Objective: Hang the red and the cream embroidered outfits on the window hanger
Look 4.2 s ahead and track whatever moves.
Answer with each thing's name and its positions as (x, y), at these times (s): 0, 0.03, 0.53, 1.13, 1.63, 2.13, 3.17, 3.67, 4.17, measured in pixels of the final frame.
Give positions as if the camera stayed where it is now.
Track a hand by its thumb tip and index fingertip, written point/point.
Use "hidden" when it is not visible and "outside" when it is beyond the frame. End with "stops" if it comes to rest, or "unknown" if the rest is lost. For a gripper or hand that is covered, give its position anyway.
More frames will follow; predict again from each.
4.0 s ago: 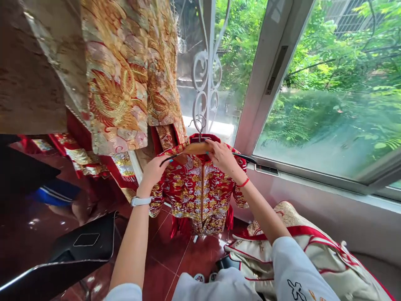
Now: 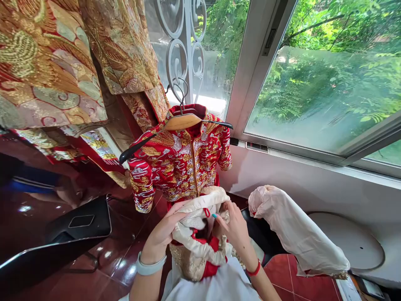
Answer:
cream embroidered skirt with red trim: (199, 234) (199, 235) (186, 237) (170, 239) (172, 222) (198, 199) (186, 204) (184, 201) (190, 207)
left hand: (193, 212)/(193, 203) (193, 212)/(193, 203) (172, 214)/(173, 204) (159, 203)/(161, 191) (175, 184)/(177, 169) (185, 214)/(177, 202) (138, 187)/(145, 178) unknown
right hand: (217, 213)/(220, 208) (218, 211)/(221, 205) (214, 220)/(205, 183) (202, 196)/(185, 193) (187, 170)/(179, 153) (200, 149)/(195, 138) (233, 144)/(229, 147) (236, 160)/(224, 162) (214, 151)/(201, 155)

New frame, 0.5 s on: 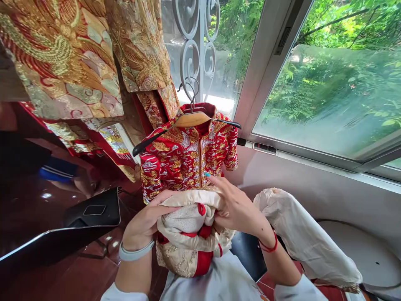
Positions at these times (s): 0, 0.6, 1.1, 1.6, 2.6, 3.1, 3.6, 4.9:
cream embroidered skirt with red trim: (191, 230) (179, 228) (187, 209) (207, 196) (197, 193) (191, 194) (199, 200) (213, 193)
left hand: (179, 207)/(180, 198) (167, 196)/(169, 185) (183, 180)/(185, 165) (190, 210)/(182, 198) (148, 180)/(154, 173) unknown
right hand: (218, 217)/(212, 180) (208, 193)/(192, 188) (195, 166)/(188, 150) (208, 146)/(203, 135) (241, 143)/(237, 146) (242, 160)/(231, 162) (221, 149)/(209, 152) (228, 142)/(219, 145)

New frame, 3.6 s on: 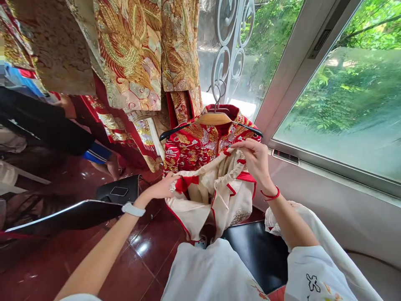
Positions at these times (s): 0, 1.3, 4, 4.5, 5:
cream embroidered skirt with red trim: (213, 194) (227, 190) (202, 173) (198, 170) (200, 173)
left hand: (175, 194)/(184, 182) (204, 192)/(204, 182) (160, 146)/(168, 144) (157, 131)/(163, 129) (173, 127)/(181, 121)
right hand: (242, 147)/(230, 149) (250, 141)/(240, 144) (238, 133)/(240, 126) (242, 133)/(245, 128) (241, 137)/(240, 127)

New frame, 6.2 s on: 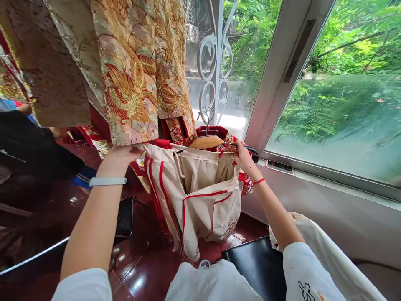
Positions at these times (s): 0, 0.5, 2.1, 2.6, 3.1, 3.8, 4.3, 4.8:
cream embroidered skirt with red trim: (197, 194) (193, 201) (197, 205) (199, 200) (208, 194) (206, 191) (202, 193) (200, 192)
right hand: (234, 156)/(230, 147) (230, 160)/(226, 147) (230, 193)/(236, 178) (246, 173)/(251, 175) (258, 142)/(261, 144) (232, 148)/(229, 142) (231, 151)/(228, 145) (231, 152)/(225, 147)

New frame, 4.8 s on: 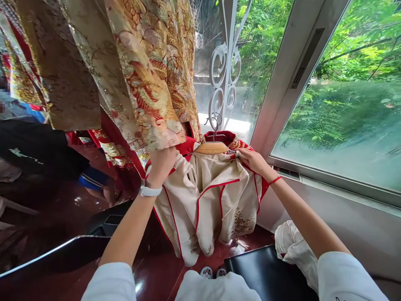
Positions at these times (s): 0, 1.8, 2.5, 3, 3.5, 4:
right hand: (238, 156)/(232, 152) (238, 159)/(232, 156) (236, 158)/(232, 151) (237, 158)/(237, 151) (241, 161)/(236, 152) (236, 165)/(230, 156)

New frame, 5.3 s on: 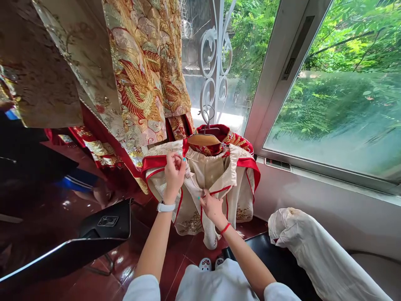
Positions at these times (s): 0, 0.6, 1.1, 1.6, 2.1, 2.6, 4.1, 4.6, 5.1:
left hand: (184, 162)/(180, 159) (199, 216)/(197, 210) (207, 212)/(211, 212) (208, 216)/(212, 216) (204, 215)/(209, 212) (202, 207)/(208, 208) (166, 134)/(167, 138) (176, 151)/(176, 150) (170, 150)/(167, 156)
right hand: (202, 198)/(204, 192) (207, 205)/(208, 202) (214, 206)/(211, 203) (214, 208)/(215, 214) (214, 194)/(213, 198) (211, 168)/(211, 173) (240, 134)/(240, 143) (234, 144)/(231, 144) (177, 153)/(174, 154)

